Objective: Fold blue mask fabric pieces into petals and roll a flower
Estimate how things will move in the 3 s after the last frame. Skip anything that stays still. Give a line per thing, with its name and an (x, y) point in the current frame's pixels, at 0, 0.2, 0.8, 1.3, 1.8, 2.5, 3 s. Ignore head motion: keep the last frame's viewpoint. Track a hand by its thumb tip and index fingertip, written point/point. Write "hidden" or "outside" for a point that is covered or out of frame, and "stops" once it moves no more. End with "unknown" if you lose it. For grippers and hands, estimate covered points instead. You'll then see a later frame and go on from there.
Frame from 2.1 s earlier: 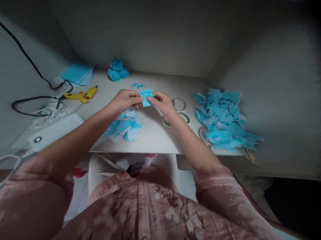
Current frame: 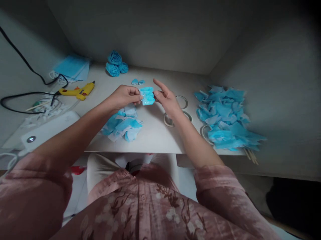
right hand: (151, 89)/(151, 81) (148, 92)/(149, 81) (147, 96)/(148, 81) (152, 95)/(147, 81) (149, 95)/(147, 84) (149, 94)/(147, 84) (152, 90)/(149, 82)

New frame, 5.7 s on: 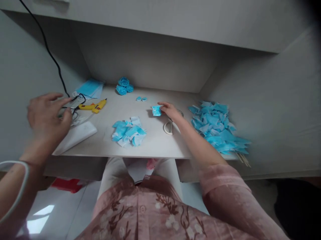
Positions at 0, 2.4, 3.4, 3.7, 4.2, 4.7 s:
right hand: (160, 108)/(157, 104) (152, 105)/(153, 110) (139, 119)/(134, 114) (140, 120)/(135, 115) (160, 103)/(158, 102) (171, 129)/(175, 120)

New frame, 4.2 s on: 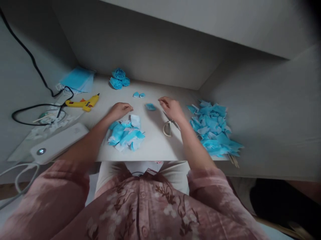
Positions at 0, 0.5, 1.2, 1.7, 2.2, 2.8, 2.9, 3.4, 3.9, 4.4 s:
white-handled scissors: (170, 124) (172, 122) (164, 130) stops
thin white tape roll: (176, 114) (176, 114) (176, 113) (168, 111) (145, 110) (142, 111) (143, 109) (146, 107) (146, 112) (145, 110)
left hand: (131, 108)/(132, 111) (132, 109)/(132, 111) (133, 109)/(133, 112) (133, 102)/(134, 104) (138, 109)/(142, 110) (140, 110)/(139, 115) (138, 108)/(139, 112) (137, 110)/(142, 107) (140, 112)/(138, 116) (138, 111)/(138, 115)
right hand: (160, 103)/(157, 101) (170, 129)/(174, 120) (176, 120)/(175, 115) (170, 114)/(169, 115) (153, 107)/(152, 110) (145, 107)/(147, 111) (150, 103)/(152, 109) (154, 103)/(154, 108) (154, 107)/(153, 111) (154, 106)/(148, 107)

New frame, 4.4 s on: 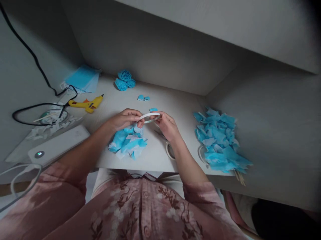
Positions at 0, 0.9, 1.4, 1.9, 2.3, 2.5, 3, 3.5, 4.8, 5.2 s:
thin white tape roll: (149, 118) (148, 118) (145, 113) (146, 114) (148, 117) (148, 119) (147, 117) (148, 119) (145, 109) (142, 102)
left hand: (143, 120)/(142, 123) (143, 116)/(144, 121) (136, 111)/(136, 116) (138, 112)/(141, 118) (140, 116)/(142, 123) (142, 119)/(144, 123) (140, 116)/(137, 121) (143, 118)/(141, 125) (138, 110)/(138, 114) (133, 101)/(135, 107)
right hand: (160, 115)/(153, 114) (153, 118)/(149, 117) (156, 116)/(150, 113) (156, 116)/(151, 115) (156, 116)/(152, 114) (155, 118)/(150, 114) (156, 116)/(152, 111) (153, 118)/(151, 118) (148, 108)/(144, 101) (148, 101)/(144, 98)

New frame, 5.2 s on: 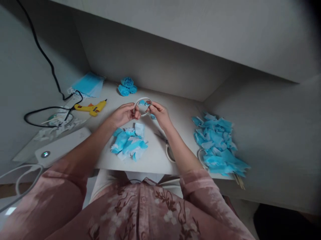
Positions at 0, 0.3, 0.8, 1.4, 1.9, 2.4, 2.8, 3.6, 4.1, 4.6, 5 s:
white-handled scissors: (168, 145) (168, 145) (168, 145) (168, 145) (169, 143) (172, 123) (157, 113) (154, 122) (154, 121) (158, 120) (161, 119)
thin white tape roll: (143, 107) (145, 106) (147, 105) (144, 105) (140, 100) (140, 100) (142, 99) (143, 106) (145, 109) (146, 112) (148, 110)
left hand: (136, 105)/(137, 111) (140, 102)/(142, 105) (139, 107)/(145, 103) (138, 102)/(139, 105) (135, 92)/(136, 101) (138, 103)/(141, 97) (138, 99)/(142, 99) (140, 98)/(146, 105) (143, 107)/(149, 109) (146, 111)/(147, 115) (145, 112)/(148, 112)
right hand: (149, 106)/(145, 103) (149, 105)/(146, 102) (154, 106)/(150, 104) (157, 113)/(154, 105) (173, 153)/(170, 144) (171, 129)/(167, 119) (163, 112)/(149, 111) (158, 121)/(145, 124) (159, 120)/(144, 124) (162, 117)/(145, 120) (165, 115)/(149, 118)

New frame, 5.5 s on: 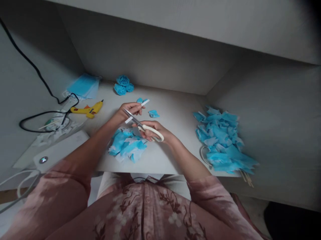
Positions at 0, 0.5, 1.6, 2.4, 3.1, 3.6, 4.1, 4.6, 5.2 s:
white-handled scissors: (142, 126) (152, 119) (154, 118) (149, 118) (147, 124) (140, 134) (157, 113) (157, 115) (151, 120)
thin white tape roll: (142, 105) (138, 103) (144, 106) (143, 106) (141, 112) (135, 105) (135, 104) (138, 102) (139, 103)
left hand: (143, 106)/(143, 109) (131, 96)/(136, 104) (138, 109)/(141, 112) (141, 106)/(140, 112) (134, 100)/(139, 111) (134, 101)/(135, 105) (133, 96)/(138, 99) (136, 104)/(138, 102) (134, 98)/(139, 101)
right hand: (146, 130)/(135, 127) (157, 118)/(143, 121) (155, 110)/(144, 120) (144, 122)/(140, 119) (144, 130)/(139, 127) (138, 140)/(137, 133) (161, 114)/(148, 112) (164, 109)/(147, 118) (158, 117)/(144, 126)

